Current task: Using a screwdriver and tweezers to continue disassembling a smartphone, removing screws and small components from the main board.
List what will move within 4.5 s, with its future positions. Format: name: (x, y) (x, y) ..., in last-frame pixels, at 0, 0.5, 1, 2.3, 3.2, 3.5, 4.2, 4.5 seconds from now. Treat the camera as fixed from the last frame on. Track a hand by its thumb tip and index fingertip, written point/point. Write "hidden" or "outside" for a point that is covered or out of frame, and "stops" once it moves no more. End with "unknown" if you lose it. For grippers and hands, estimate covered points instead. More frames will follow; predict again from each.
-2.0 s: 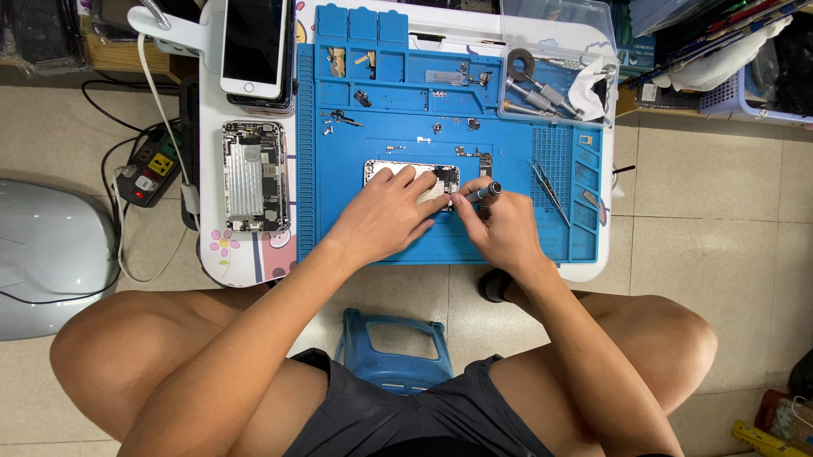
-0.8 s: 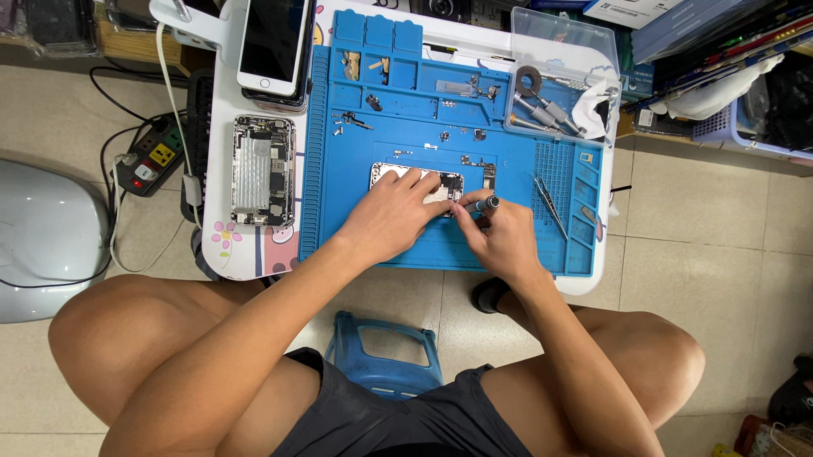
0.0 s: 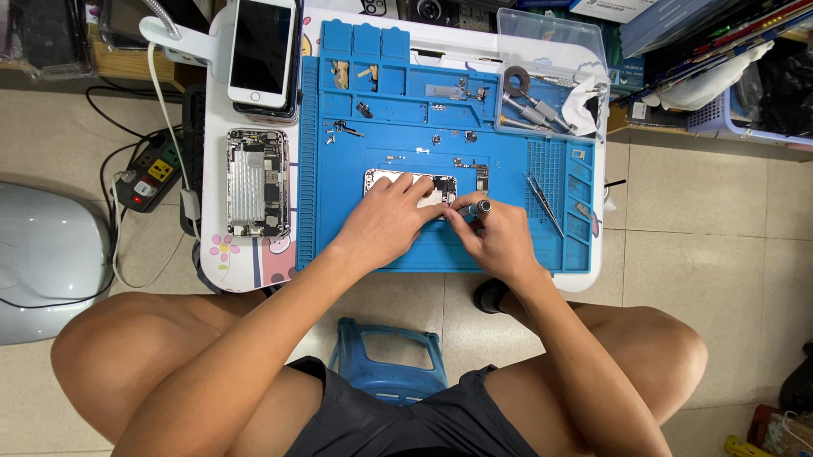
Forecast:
left hand: (420, 223)/(437, 208) (419, 223)/(431, 211) (420, 224)/(433, 212) (429, 220)/(439, 210) (432, 213)/(431, 214) (439, 214)/(435, 213) (433, 218)/(430, 211) (431, 218)/(432, 211)
right hand: (449, 210)/(453, 208) (441, 210)/(449, 211) (451, 211)/(459, 199) (459, 206)/(469, 213) (463, 213)/(466, 214) stops

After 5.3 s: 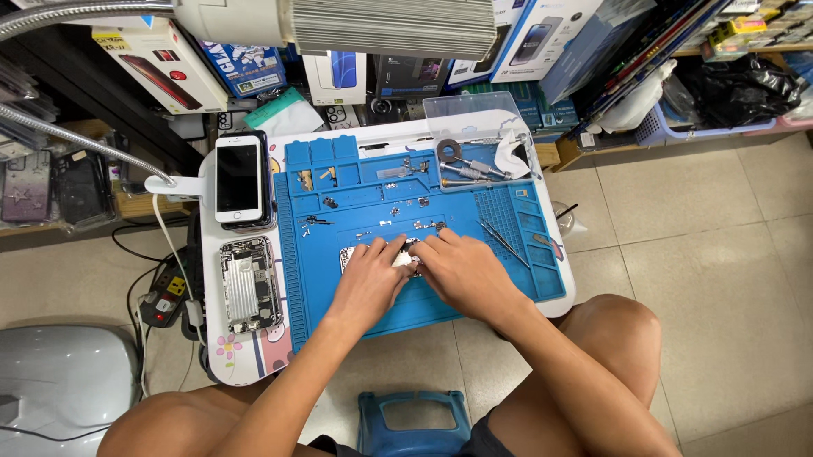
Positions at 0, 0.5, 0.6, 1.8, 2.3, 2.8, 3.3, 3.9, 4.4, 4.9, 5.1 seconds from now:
right hand: (419, 262)/(423, 260) (416, 268)/(422, 266) (418, 265)/(423, 266) (414, 265)/(420, 269) (416, 261)/(425, 268) (413, 266)/(419, 268) (413, 268)/(424, 273) (417, 269)/(434, 279) (415, 264)/(424, 275) (410, 269)/(416, 274) (417, 265)/(421, 266)

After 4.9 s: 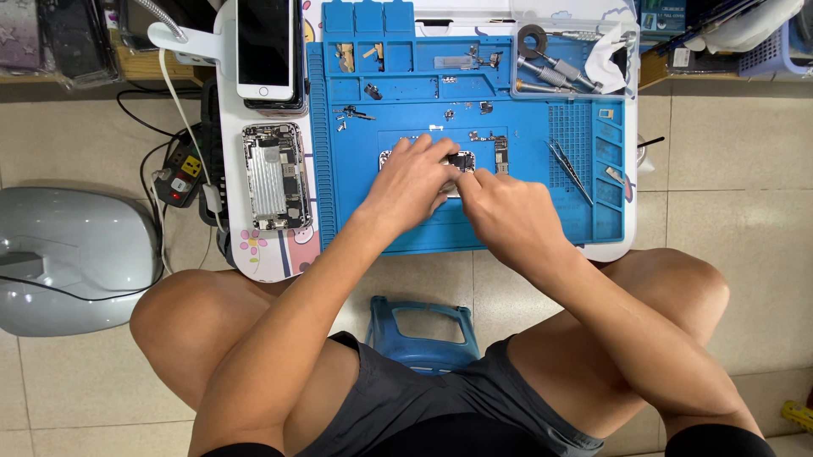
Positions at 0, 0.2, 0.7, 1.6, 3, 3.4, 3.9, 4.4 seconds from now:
blue and silver precision screwdriver: hidden hidden (522, 164) (575, 150) (596, 145) (589, 150) (564, 159) (556, 159)
left hand: (440, 196)/(449, 187) (441, 197)/(451, 186) (440, 199)/(454, 183) (445, 197)/(460, 186) (436, 189)/(437, 187) (404, 222)/(402, 217) (418, 215)/(408, 219) (413, 203)/(411, 212)
right hand: (467, 186)/(472, 192) (478, 183)/(481, 183) (510, 160)/(511, 143) (566, 143)/(567, 140) (595, 141)/(579, 137) (601, 139)/(578, 145) (542, 153)/(547, 145) (529, 160)/(533, 153)

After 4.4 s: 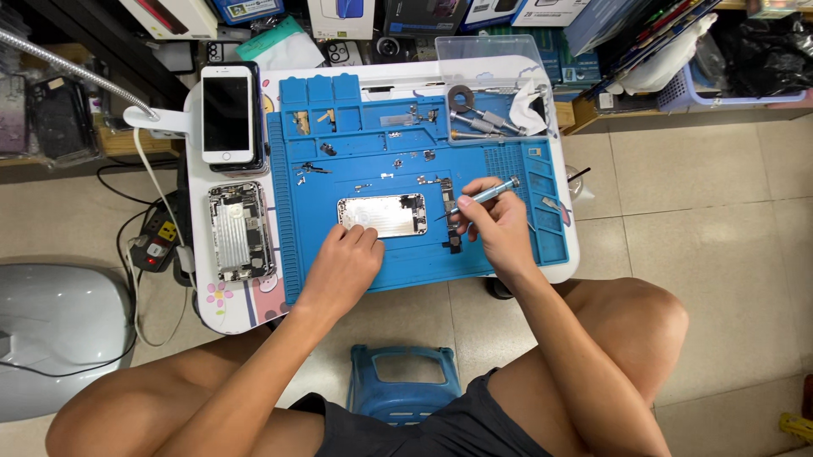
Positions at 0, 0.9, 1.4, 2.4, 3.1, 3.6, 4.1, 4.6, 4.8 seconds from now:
blue and silver precision screwdriver: (484, 196) (513, 186) (494, 194) (489, 180) (475, 182) (475, 182) (476, 184) stops
left hand: (369, 246)/(368, 255) (372, 246)/(371, 255) (378, 249)/(373, 253) (416, 179)/(431, 185) (413, 182)/(428, 183) (416, 183)/(429, 182) (412, 181)/(426, 181) (418, 184)/(430, 185) (419, 186)/(430, 185)
right hand: (461, 198)/(465, 192) (494, 182)/(496, 162) (465, 199)/(466, 178) (468, 174)/(463, 176) (444, 178)/(448, 178) stops

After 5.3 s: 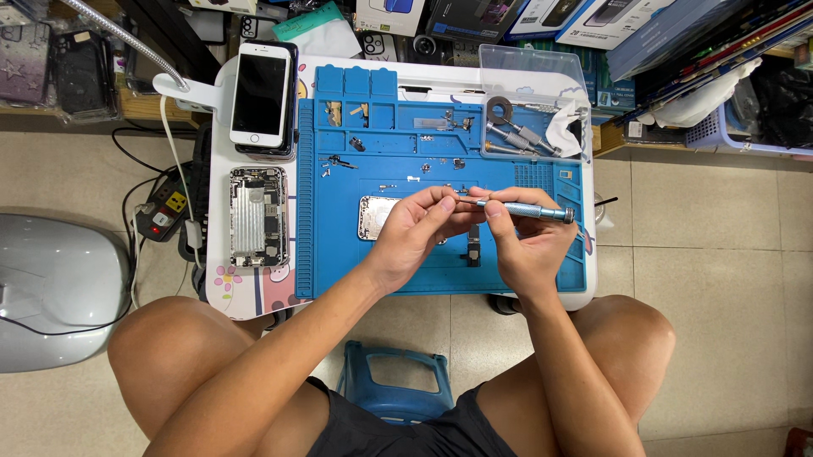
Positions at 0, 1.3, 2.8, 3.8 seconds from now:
blue and silver precision screwdriver: (520, 209) (506, 214) (503, 218) (512, 212)
left hand: (454, 200)/(464, 198) (438, 207)/(456, 203) (441, 219)/(452, 214) (443, 212)/(454, 211)
right hand: (484, 199)/(488, 198) (469, 207)/(474, 205) (475, 209)/(476, 208) (483, 204)/(483, 204)

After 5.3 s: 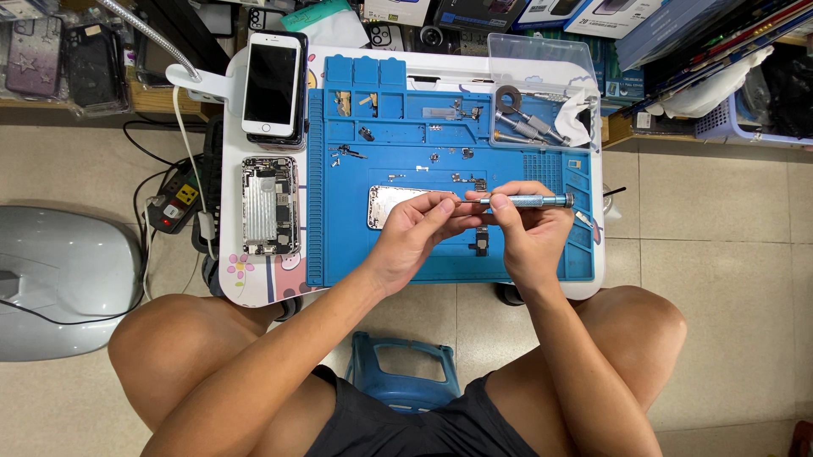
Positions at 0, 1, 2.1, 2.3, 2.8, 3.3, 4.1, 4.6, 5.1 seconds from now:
blue and silver precision screwdriver: (521, 201) (477, 206) (470, 206) (465, 208) (460, 198) hidden hidden hidden hidden
left hand: (452, 203)/(465, 201) (454, 268)/(444, 223) (454, 268)/(441, 223) (456, 270)/(441, 226) (455, 267)/(442, 221) (450, 263)/(443, 221) (451, 262)/(446, 219) (454, 264)/(446, 224) (457, 265)/(448, 215)
right hand: (490, 192)/(491, 194) (456, 203)/(460, 206) (450, 206)/(453, 208) (447, 208)/(451, 208) (447, 206)/(458, 171) (443, 195)/(440, 185) (452, 202)/(457, 204) stops

